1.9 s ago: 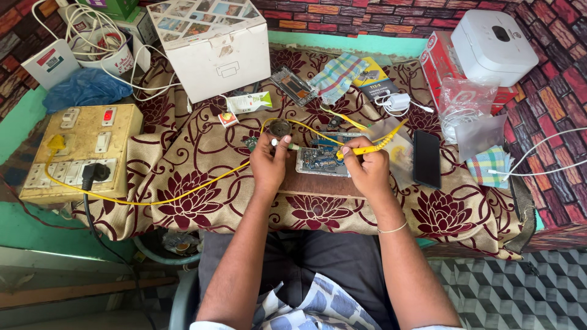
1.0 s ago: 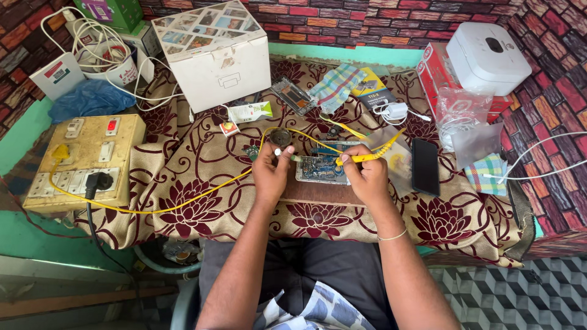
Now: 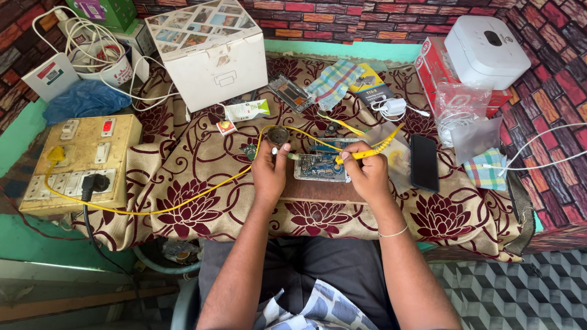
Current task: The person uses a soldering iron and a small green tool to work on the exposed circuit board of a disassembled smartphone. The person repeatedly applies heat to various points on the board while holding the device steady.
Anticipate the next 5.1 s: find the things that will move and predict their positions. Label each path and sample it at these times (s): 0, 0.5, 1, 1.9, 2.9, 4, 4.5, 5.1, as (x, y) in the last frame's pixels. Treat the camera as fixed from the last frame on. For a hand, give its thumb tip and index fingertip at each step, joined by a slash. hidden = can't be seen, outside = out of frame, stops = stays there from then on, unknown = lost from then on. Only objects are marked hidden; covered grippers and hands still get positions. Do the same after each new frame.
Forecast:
yellow soldering iron: (360, 155) (360, 156) (360, 157) (359, 158) (374, 158) (366, 166) stops
small green tool with white cap: (284, 153) (284, 154) (284, 156) (283, 158) (283, 165) (282, 165) stops
left hand: (288, 146)/(279, 153) (287, 146)/(279, 154) (288, 147)/(279, 156) (286, 149)/(278, 158) (282, 156)/(277, 166) (292, 160)/(284, 164) (293, 162)/(283, 166) (290, 164)/(281, 168)
right hand: (345, 154)/(343, 156) (345, 154)/(344, 156) (345, 154)/(344, 157) (344, 158)/(344, 160) (371, 156)/(364, 153) (359, 163)/(354, 166) stops

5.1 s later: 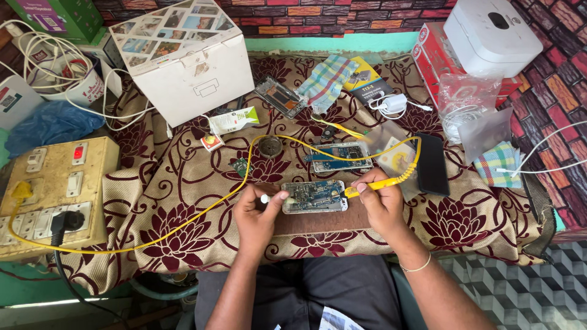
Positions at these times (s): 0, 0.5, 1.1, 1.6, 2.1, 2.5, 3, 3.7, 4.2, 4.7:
yellow soldering iron: (371, 187) (371, 188) (370, 189) (372, 189) (368, 199) (358, 212) (359, 209) stops
left hand: (285, 193)/(274, 199) (290, 195)/(274, 202) (298, 202)/(284, 194) stops
right hand: (360, 186)/(357, 188) (360, 186)/(357, 189) (359, 187)/(356, 189) (361, 187)/(358, 189) (355, 197)/(352, 197) (344, 209)/(348, 207) (346, 206)/(348, 204) stops

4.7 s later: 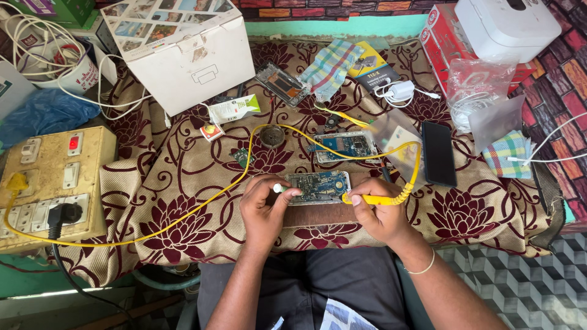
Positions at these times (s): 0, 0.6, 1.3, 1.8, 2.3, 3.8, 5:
yellow soldering iron: (367, 199) (367, 199) (368, 198) (368, 197) (369, 198) (375, 191) (378, 187)
right hand: (354, 196)/(355, 195) (354, 195)/(354, 194) (354, 195)/(354, 194) (354, 193)/(355, 193) (355, 195)/(355, 194) (363, 188)/(361, 189) (368, 184)/(366, 185)

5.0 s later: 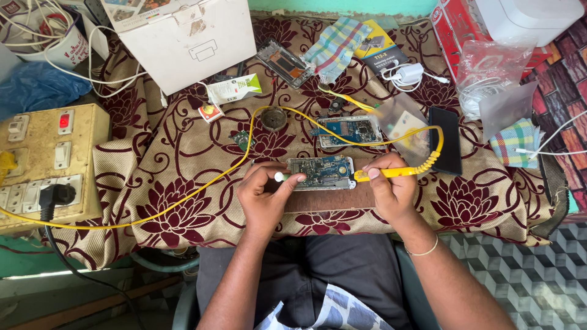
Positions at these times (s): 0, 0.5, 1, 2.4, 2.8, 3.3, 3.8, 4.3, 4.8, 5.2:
yellow soldering iron: (383, 173) (386, 163) (388, 155) (393, 158) (391, 159) (391, 158) (391, 158) (391, 160) (386, 176) (385, 174)
right hand: (374, 170)/(371, 170) (378, 159)/(375, 162) (384, 151)/(380, 155) (391, 152)/(386, 157) (387, 154)/(383, 158) (388, 152)/(384, 156) (389, 153)/(386, 156) (388, 154)/(385, 157) (379, 170)/(377, 173) (377, 170)/(374, 173)

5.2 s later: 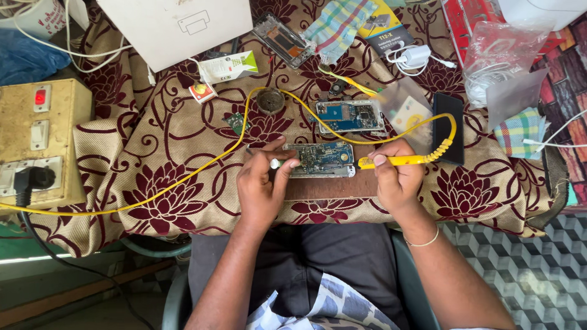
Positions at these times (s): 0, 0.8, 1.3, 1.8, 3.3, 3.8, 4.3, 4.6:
yellow soldering iron: (389, 160) (388, 158) (390, 125) (384, 126) (385, 124) (366, 116) (333, 196) (342, 213)
right hand: (380, 156)/(377, 159) (383, 151)/(381, 155) (385, 121)/(383, 126) (382, 120)/(380, 126) (382, 119)/(381, 124) (358, 113)/(361, 123) (320, 191)/(323, 185) (335, 208)/(333, 200)

